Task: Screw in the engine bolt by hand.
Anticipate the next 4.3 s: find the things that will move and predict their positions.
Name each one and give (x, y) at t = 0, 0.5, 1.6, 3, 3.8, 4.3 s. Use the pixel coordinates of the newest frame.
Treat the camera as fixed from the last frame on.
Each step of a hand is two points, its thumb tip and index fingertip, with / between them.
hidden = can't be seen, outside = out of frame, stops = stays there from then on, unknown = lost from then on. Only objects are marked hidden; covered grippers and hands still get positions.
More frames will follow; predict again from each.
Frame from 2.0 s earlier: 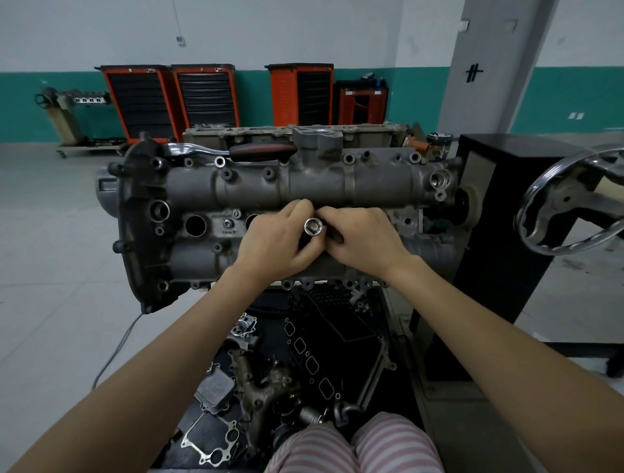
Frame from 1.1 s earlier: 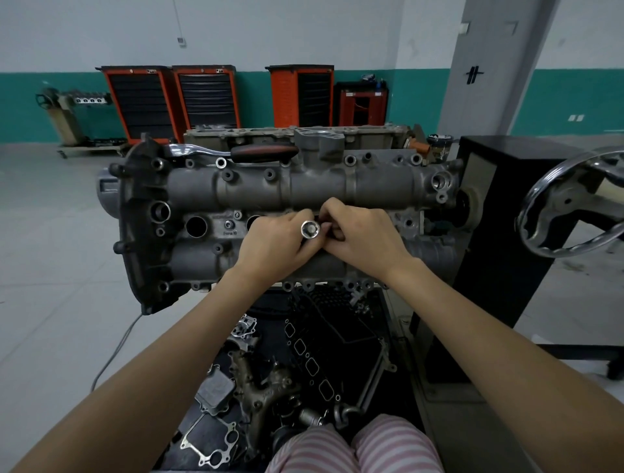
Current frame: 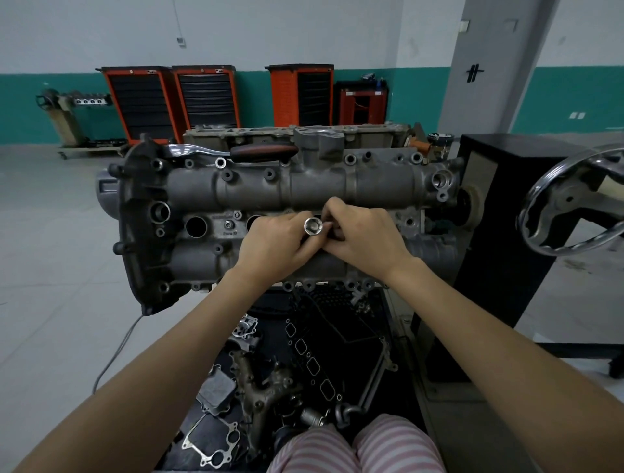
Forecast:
right hand: (320, 229)/(329, 219) (324, 228)/(331, 221) (327, 228)/(333, 222) (319, 232)/(314, 208) (327, 230)/(329, 223) (328, 232)/(327, 222)

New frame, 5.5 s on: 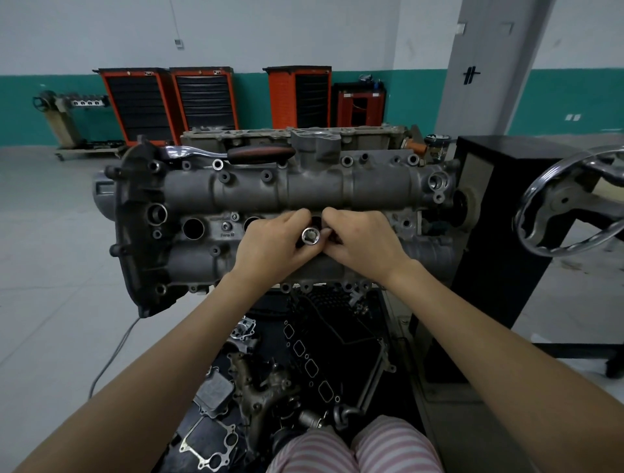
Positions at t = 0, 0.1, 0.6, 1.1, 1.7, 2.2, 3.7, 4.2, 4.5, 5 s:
chrome socket extension bar: (310, 236) (309, 233) (321, 236) (308, 234) (270, 195) (316, 187) (405, 241) (396, 243) (397, 232) (398, 228)
left hand: (324, 226)/(297, 236) (323, 225)/(299, 236) (325, 229)/(300, 235) (320, 216)/(298, 235) (279, 173)/(269, 215) (324, 158)/(311, 209) (417, 218)/(390, 221) (386, 238)/(378, 252) (404, 220)/(376, 231) (402, 217)/(370, 232)
right hand: (323, 231)/(331, 226) (317, 234)/(325, 220) (322, 233)/(330, 224) (316, 227)/(318, 199) (328, 237)/(331, 213) (393, 227)/(396, 211) (377, 226)/(389, 224) (383, 226)/(387, 216) (379, 230)/(386, 222) (381, 220)/(397, 224)

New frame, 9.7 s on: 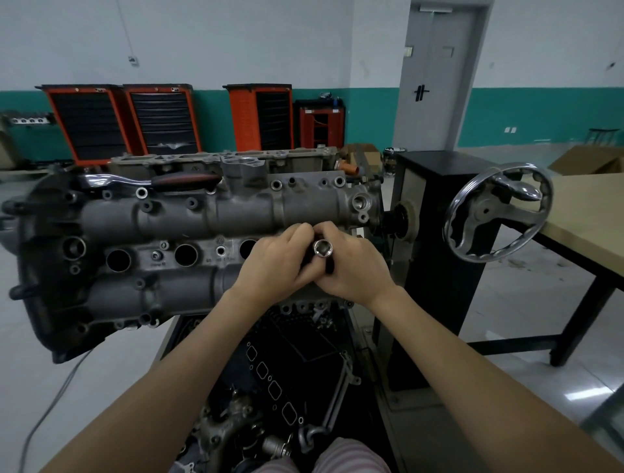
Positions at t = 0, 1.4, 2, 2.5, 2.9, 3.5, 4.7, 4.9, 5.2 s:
right hand: (313, 255)/(317, 237) (316, 255)/(319, 247) (318, 254)/(324, 249) (319, 259)/(323, 249) (313, 260)/(314, 241) (313, 259)/(312, 241) (318, 255)/(325, 247) (311, 253)/(321, 240) (316, 257)/(322, 243)

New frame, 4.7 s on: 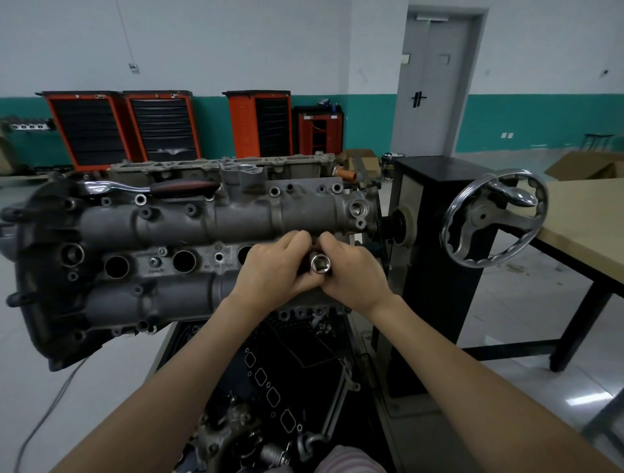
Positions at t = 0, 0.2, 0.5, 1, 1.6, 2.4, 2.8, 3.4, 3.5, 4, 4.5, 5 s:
right hand: (316, 261)/(322, 253) (309, 259)/(318, 246) (314, 262)/(319, 249) (311, 267)/(310, 245) (313, 263)/(313, 247) (317, 258)/(324, 254) (316, 262)/(318, 254) (313, 260)/(314, 251) (315, 260)/(322, 255) (317, 262)/(317, 252) (314, 263)/(313, 250) (315, 266)/(307, 243)

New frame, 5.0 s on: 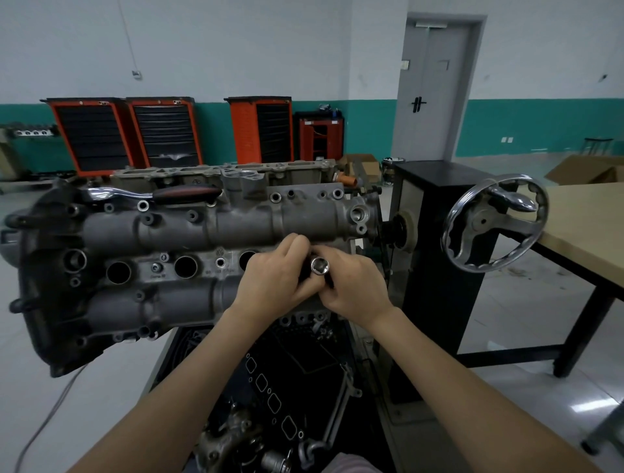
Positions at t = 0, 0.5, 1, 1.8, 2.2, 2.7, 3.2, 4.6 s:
right hand: (317, 271)/(308, 248) (310, 268)/(312, 248) (314, 272)/(313, 252) (316, 267)/(314, 254) (311, 268)/(312, 247) (312, 269)/(316, 255) (318, 268)/(324, 261) (316, 267)/(321, 258)

